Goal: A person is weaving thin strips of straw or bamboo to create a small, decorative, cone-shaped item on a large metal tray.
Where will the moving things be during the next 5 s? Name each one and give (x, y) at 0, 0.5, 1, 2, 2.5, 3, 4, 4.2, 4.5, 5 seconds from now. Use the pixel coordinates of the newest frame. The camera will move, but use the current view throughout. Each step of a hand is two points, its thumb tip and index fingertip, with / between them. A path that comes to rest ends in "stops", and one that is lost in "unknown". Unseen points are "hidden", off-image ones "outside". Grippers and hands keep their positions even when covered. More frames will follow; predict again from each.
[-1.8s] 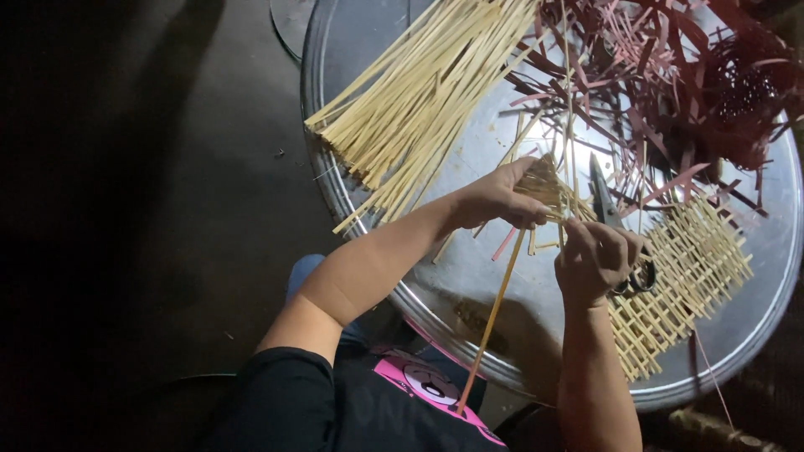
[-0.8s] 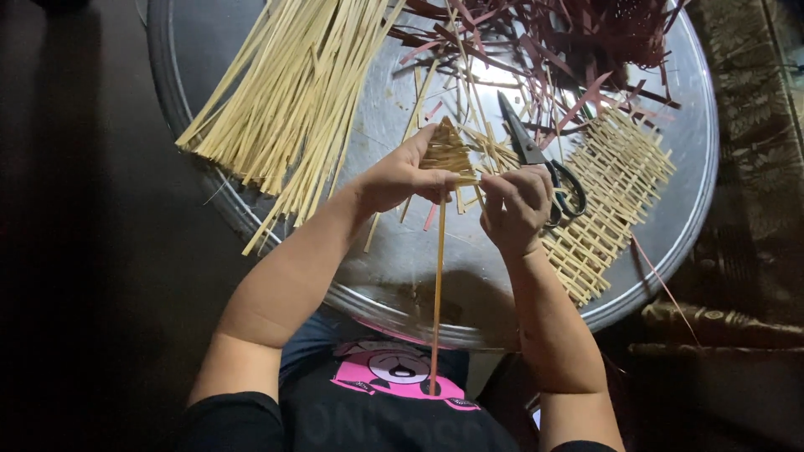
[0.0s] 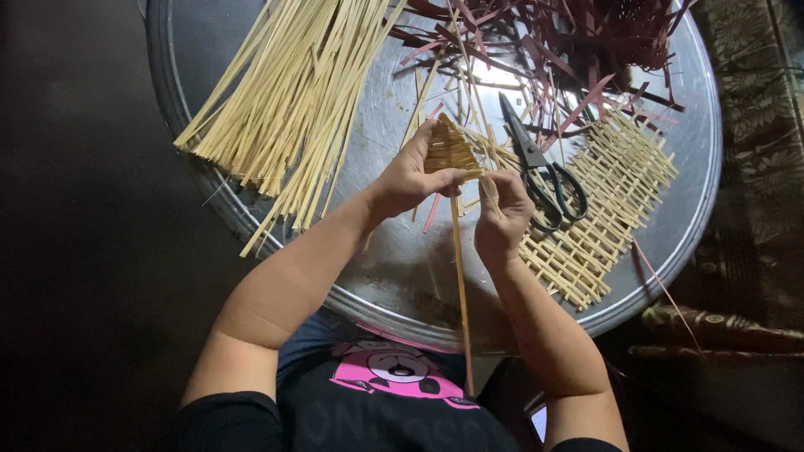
woven straw cone on a stick: (448, 149) (450, 147) (441, 142) (442, 141) (446, 140) (451, 149) (451, 155) (461, 156) (477, 154) (478, 149)
left hand: (468, 169)/(461, 131) (468, 166)/(458, 132) (464, 157)/(450, 130) (460, 157)/(448, 124) (460, 156)/(451, 127) (467, 164)/(457, 134) (464, 169)/(457, 136) (463, 168)/(458, 137) (446, 184)/(413, 126) outside
right hand: (483, 175)/(479, 177) (479, 173)/(481, 178) (456, 184)/(465, 170) (467, 191)/(473, 174) (463, 184)/(467, 177) (463, 181)/(468, 187) (455, 182)/(461, 177) (463, 179)/(467, 181) (482, 172)/(487, 186) (483, 169)/(486, 176)

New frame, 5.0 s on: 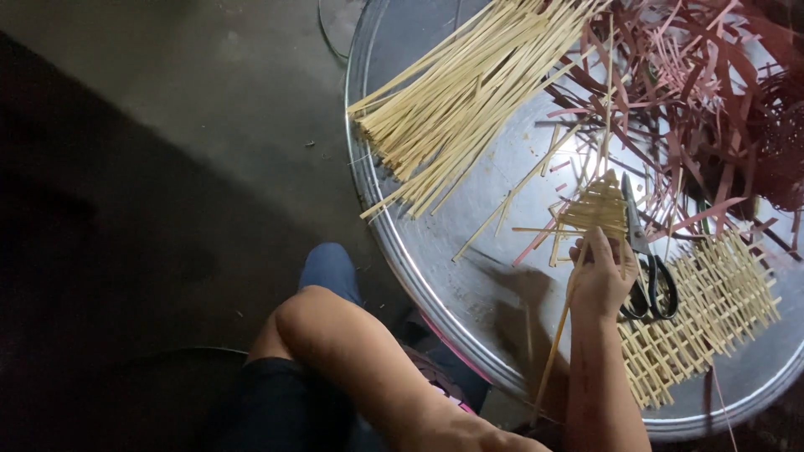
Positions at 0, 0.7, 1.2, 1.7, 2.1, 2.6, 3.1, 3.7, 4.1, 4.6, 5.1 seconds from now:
woven straw cone on a stick: (598, 210) (590, 194) (575, 199) (574, 206) (571, 203) (568, 198) (561, 200) (578, 206) (583, 203) stops
left hand: outside (590, 204)/(587, 151) (579, 220)/(587, 190) (562, 231)/(581, 188) (560, 230)/(581, 181) (558, 221)/(572, 178) (554, 229)/(575, 182) (563, 216)/(584, 178) (571, 212)/(584, 202) (571, 213)/(583, 204) (566, 225)/(593, 191)
right hand: (596, 229)/(595, 237) (588, 219)/(587, 224) (573, 225)/(573, 234) (575, 227)/(576, 235) (571, 226)/(569, 234) (564, 238)/(574, 223) (587, 230)/(585, 222) (580, 231)/(577, 231) (589, 227)/(585, 232) stops

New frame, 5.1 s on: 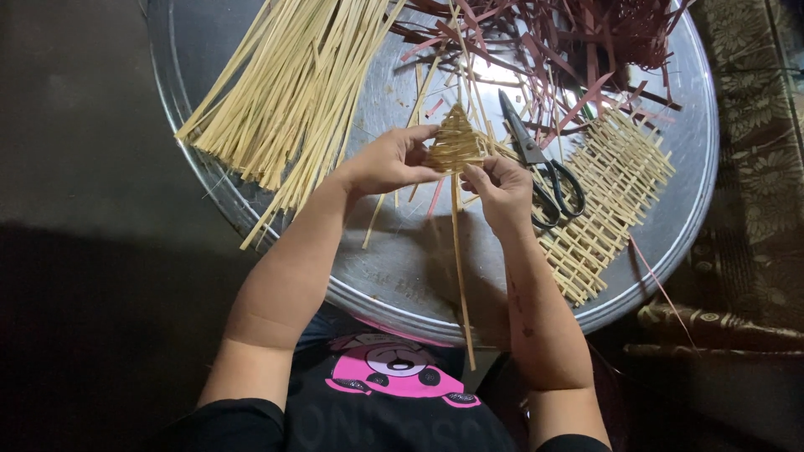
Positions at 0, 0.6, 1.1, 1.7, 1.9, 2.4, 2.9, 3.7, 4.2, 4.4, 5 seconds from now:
woven straw cone on a stick: (455, 143) (454, 143) (454, 147) (422, 93) (399, 77) (449, 118) (456, 123) (478, 151) (467, 134) stops
left hand: (441, 175)/(455, 129) (434, 175)/(446, 126) (439, 177)/(448, 173) (430, 129)/(416, 136) (418, 111)/(408, 113) (463, 149)/(458, 151) (463, 147)/(457, 162) (485, 178)/(477, 182) (471, 167)/(462, 173) stops
right hand: (466, 164)/(471, 168) (465, 164)/(469, 170) (464, 167)/(472, 171) (528, 144)/(516, 141) (490, 154)/(490, 153) (444, 169)/(441, 165) (445, 168)/(441, 176) (466, 190)/(470, 185) (461, 183)/(469, 172) (460, 177)/(469, 172) (469, 163)/(471, 163)

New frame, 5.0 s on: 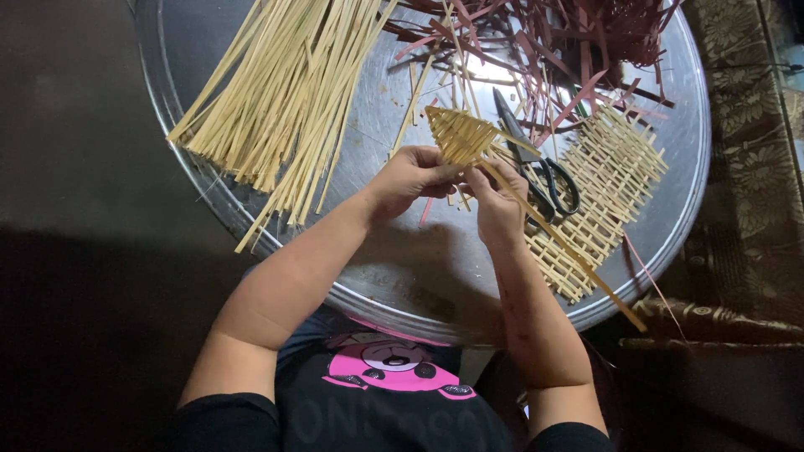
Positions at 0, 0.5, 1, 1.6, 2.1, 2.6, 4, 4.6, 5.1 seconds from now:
woven straw cone on a stick: (460, 136) (446, 124) (433, 97) (442, 86) (442, 93) (432, 100) (458, 156) (418, 136) (417, 135)
left hand: (467, 168)/(455, 174) (461, 159)/(448, 164) (423, 129)/(419, 111) (448, 135)/(444, 130) (441, 127)/(434, 131) (433, 127)/(425, 125) (448, 158)/(444, 157) (420, 123)/(412, 108) (341, 121)/(327, 112)
right hand: (466, 164)/(467, 164) (457, 179)/(460, 173) (437, 179)/(433, 185) (437, 173)/(431, 171) (430, 178)/(423, 177) (420, 184)/(418, 191) (470, 158)/(468, 163) (475, 156)/(475, 154) (501, 147)/(497, 148)

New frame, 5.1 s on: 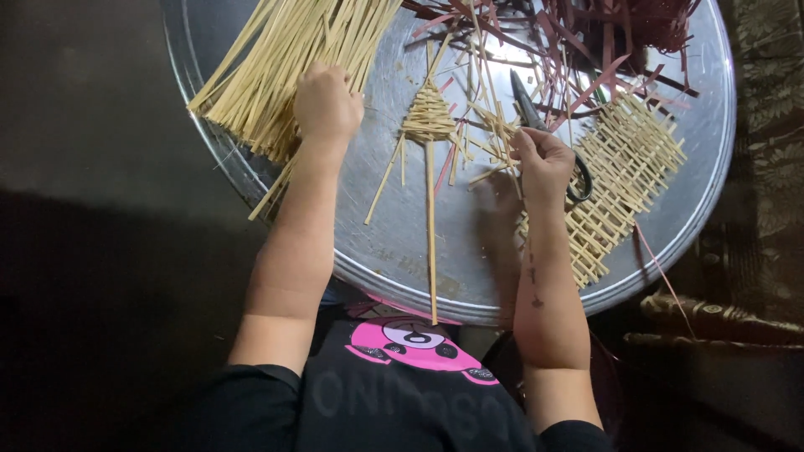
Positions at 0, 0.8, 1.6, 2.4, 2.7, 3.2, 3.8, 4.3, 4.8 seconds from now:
thin bamboo strip: hidden (377, 82) (377, 86) (412, 108) (428, 128) (481, 126) (554, 122) (547, 126) (411, 82)
left hand: (359, 98)/(346, 88) (382, 111)/(372, 114) (377, 98)/(374, 107) (416, 100)/(411, 99) (433, 115)/(431, 114) (424, 99)/(421, 99) (420, 127)/(412, 108) (447, 118)/(439, 105) (416, 81)/(425, 77)
right hand: (518, 130)/(514, 131) (511, 129)/(515, 123) (503, 133)/(507, 128) (427, 180)/(422, 172) (422, 181)/(412, 182) (490, 188)/(487, 174) (504, 154)/(506, 154) (504, 140)/(506, 134) (460, 200)/(448, 194)

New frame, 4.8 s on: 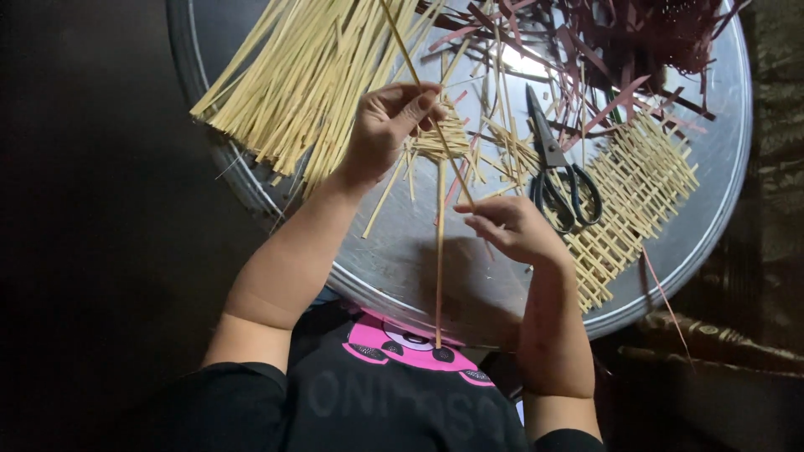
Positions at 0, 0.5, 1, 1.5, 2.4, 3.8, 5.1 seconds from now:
thin bamboo strip: (425, 98) (411, 89) (408, 98) (503, 110) (472, 149) (483, 156) hidden
golden bamboo strip: hidden hidden hidden hidden hidden (346, 53) (412, 60)
left hand: (430, 101)/(440, 96) (428, 100)/(433, 112) (407, 82)/(407, 82) (359, 45)/(338, 18) (259, 41)/(235, 37) (351, 36)/(359, 30) (408, 61)/(414, 54)
right hand: (468, 221)/(455, 212) (493, 184)/(501, 167) (499, 193)/(498, 185) (520, 180)/(520, 152) (478, 192)/(474, 185) (478, 189)/(475, 181) (432, 123)/(428, 117)

